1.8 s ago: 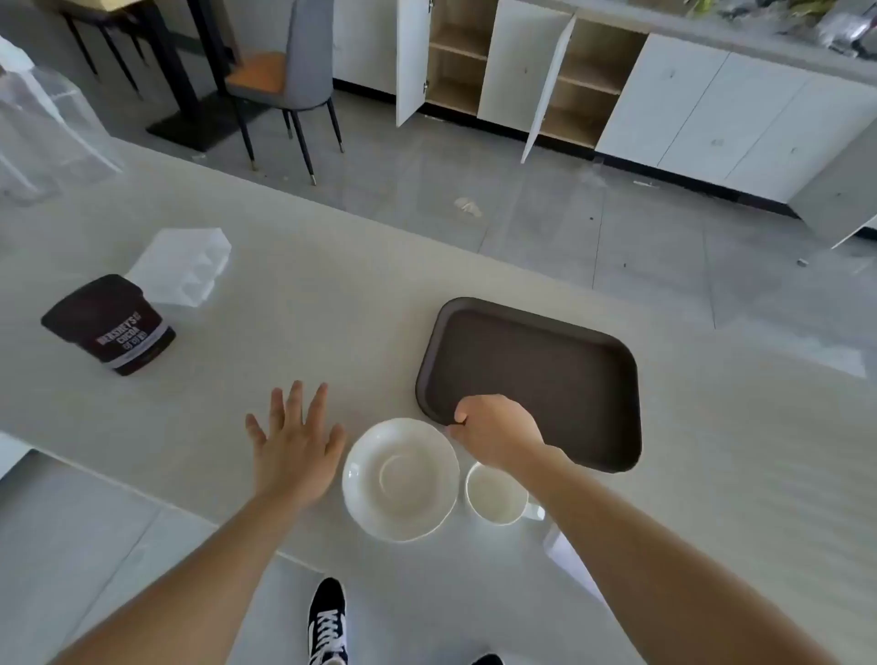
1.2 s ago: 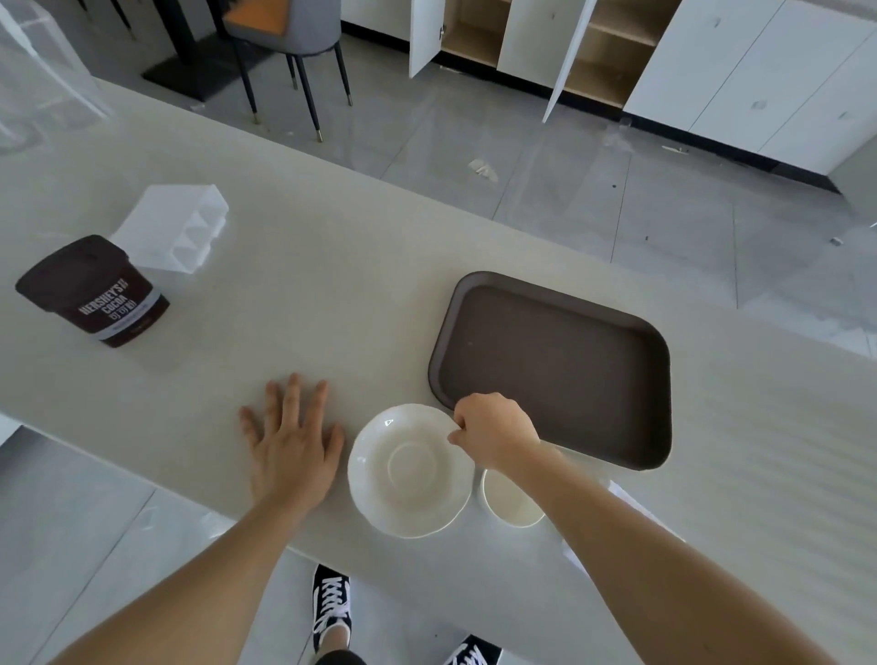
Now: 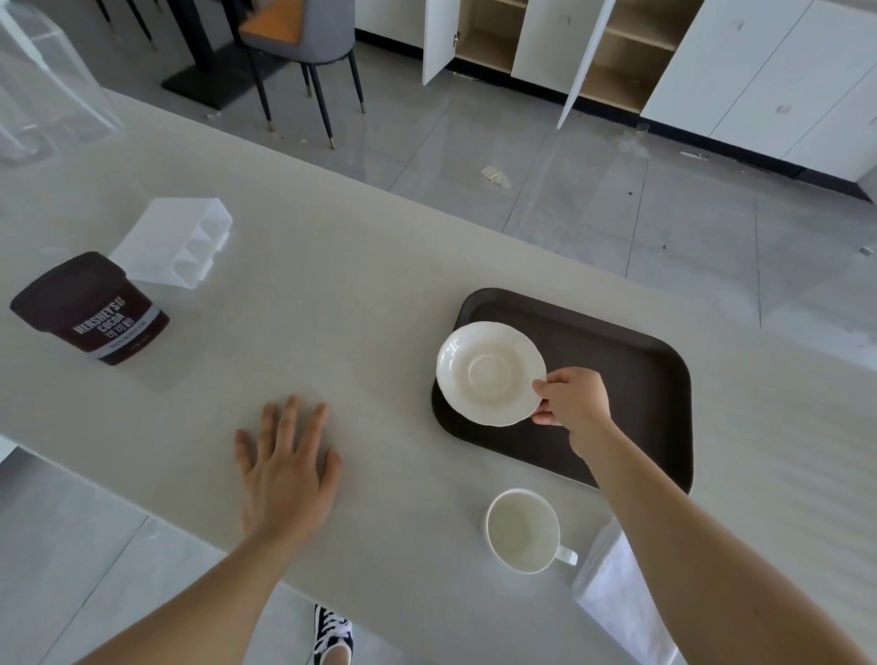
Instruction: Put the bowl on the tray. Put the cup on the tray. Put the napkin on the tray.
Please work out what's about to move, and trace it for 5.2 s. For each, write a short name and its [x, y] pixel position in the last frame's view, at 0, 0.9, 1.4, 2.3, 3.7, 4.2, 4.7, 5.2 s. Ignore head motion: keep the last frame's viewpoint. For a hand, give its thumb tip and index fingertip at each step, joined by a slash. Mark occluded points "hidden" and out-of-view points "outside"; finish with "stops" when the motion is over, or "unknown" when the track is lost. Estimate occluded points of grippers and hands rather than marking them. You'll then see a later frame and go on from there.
white cup with handle: [522, 531] [522, 531] [520, 526] [585, 418] [575, 416] stops
folded white napkin: [630, 592] [630, 592] [630, 592] [630, 592] [630, 592] [635, 597] [638, 591] [702, 466]
right hand: [538, 385]/[536, 387] [585, 469]/[574, 471] [554, 560]/[549, 540] [623, 437]/[616, 428] [669, 532]/[670, 521] [632, 582]/[666, 549] [642, 582]/[674, 587] [703, 458]/[733, 466]

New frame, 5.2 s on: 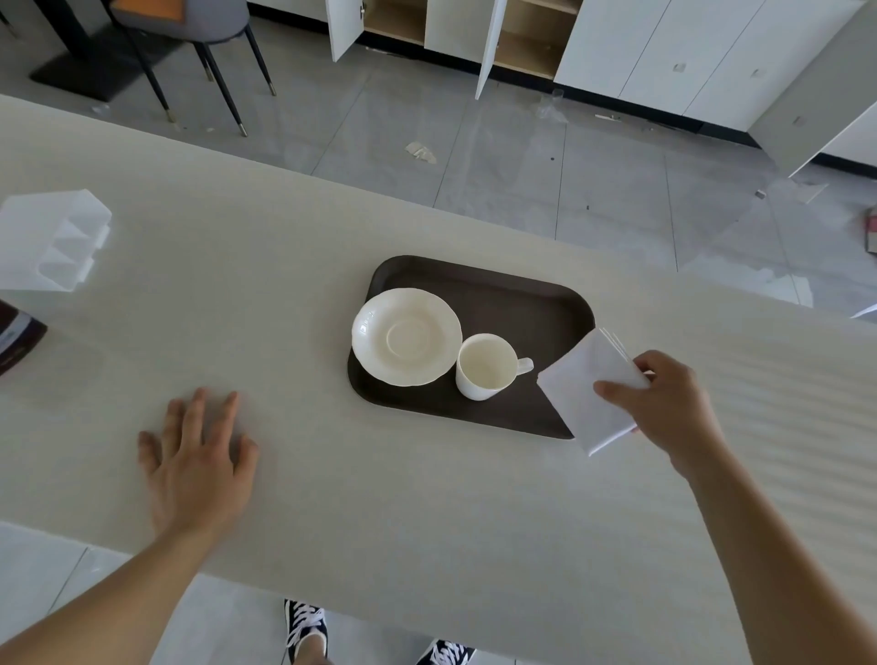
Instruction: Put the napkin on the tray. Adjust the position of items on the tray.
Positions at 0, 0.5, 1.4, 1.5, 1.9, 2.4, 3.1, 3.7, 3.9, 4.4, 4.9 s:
white shallow bowl: [407, 337] [407, 337] [407, 337] [407, 337] [407, 337] [407, 337] [412, 306] [415, 296] stops
folded white napkin: [593, 391] [570, 382] [555, 377] stops
right hand: [599, 386]/[624, 387] [580, 384]/[603, 384] [554, 350]/[551, 337] [553, 331]/[543, 324] [490, 300]/[478, 307] [452, 315]/[448, 314] [461, 293]/[455, 288] [464, 291]/[462, 286] [465, 291]/[462, 287] [468, 288]/[467, 292] [560, 346]/[521, 335]

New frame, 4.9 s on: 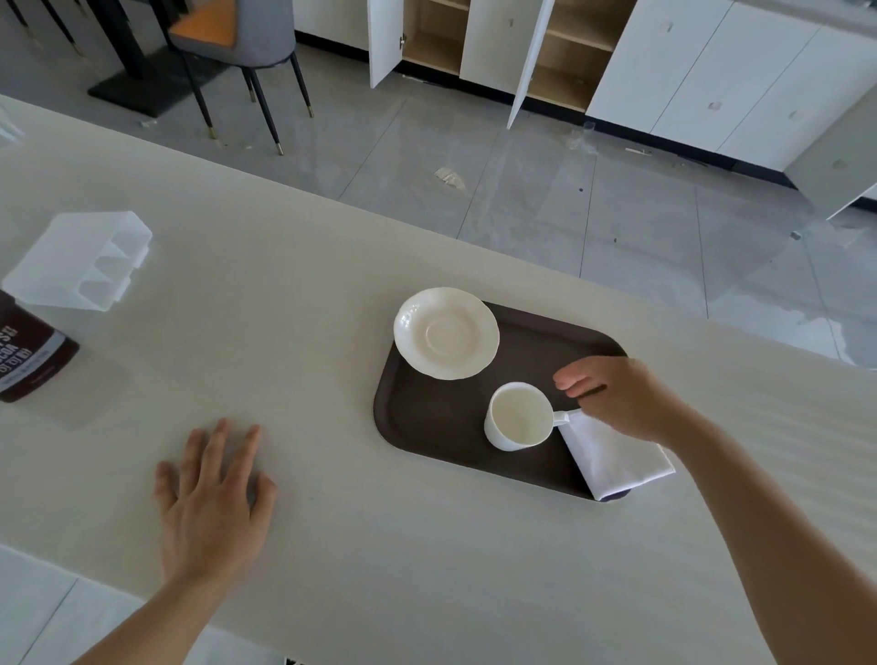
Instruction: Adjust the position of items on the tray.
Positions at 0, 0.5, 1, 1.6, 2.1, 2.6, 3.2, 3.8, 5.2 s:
white cup with handle: [519, 417] [519, 417] [533, 381] [540, 355] [545, 347] [538, 345] stops
left hand: [258, 482]/[250, 438] [259, 481]/[251, 437] [259, 482]/[252, 438] [257, 481]/[250, 438] [260, 481]/[251, 438] [260, 482]/[251, 437] [260, 482]/[251, 437] [259, 482]/[251, 438] [332, 438]/[289, 415]
right hand: [598, 401]/[558, 386] [554, 415]/[549, 416] [572, 388]/[563, 393] [559, 380]/[564, 398] [536, 367]/[541, 382] [526, 366]/[532, 381] [522, 363]/[528, 379] [537, 375]/[544, 388] [626, 439]/[633, 430]

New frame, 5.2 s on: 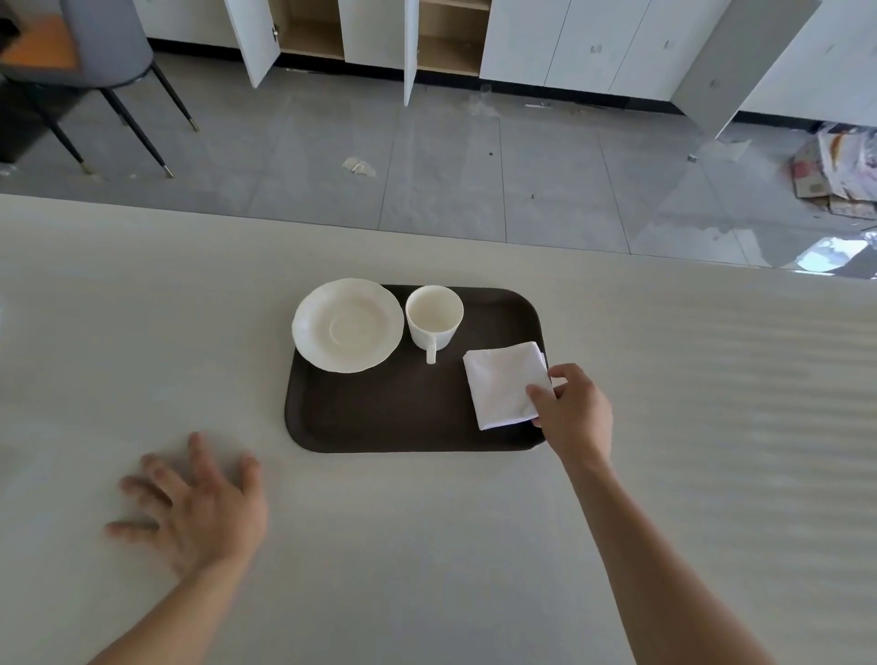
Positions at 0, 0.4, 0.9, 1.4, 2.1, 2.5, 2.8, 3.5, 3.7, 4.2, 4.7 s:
folded white napkin: [508, 385] [509, 388] [512, 387] [509, 373] [506, 347] [504, 341] [502, 337] [501, 330] stops
left hand: [248, 460]/[200, 449] [387, 459]/[389, 436] [485, 424]/[479, 401] [467, 412]/[468, 412] [463, 392]/[474, 394] [455, 396]/[475, 391] [475, 395]/[484, 372] [499, 397]/[487, 358] stops
right hand: [538, 386]/[545, 375] [537, 397]/[548, 388] [546, 423]/[549, 402] [538, 407]/[544, 395] [536, 380]/[539, 377] [536, 373]/[540, 372] [535, 368]/[538, 367] [525, 341]/[527, 304] [512, 331]/[512, 299] [482, 330]/[471, 299] [527, 356]/[525, 328]

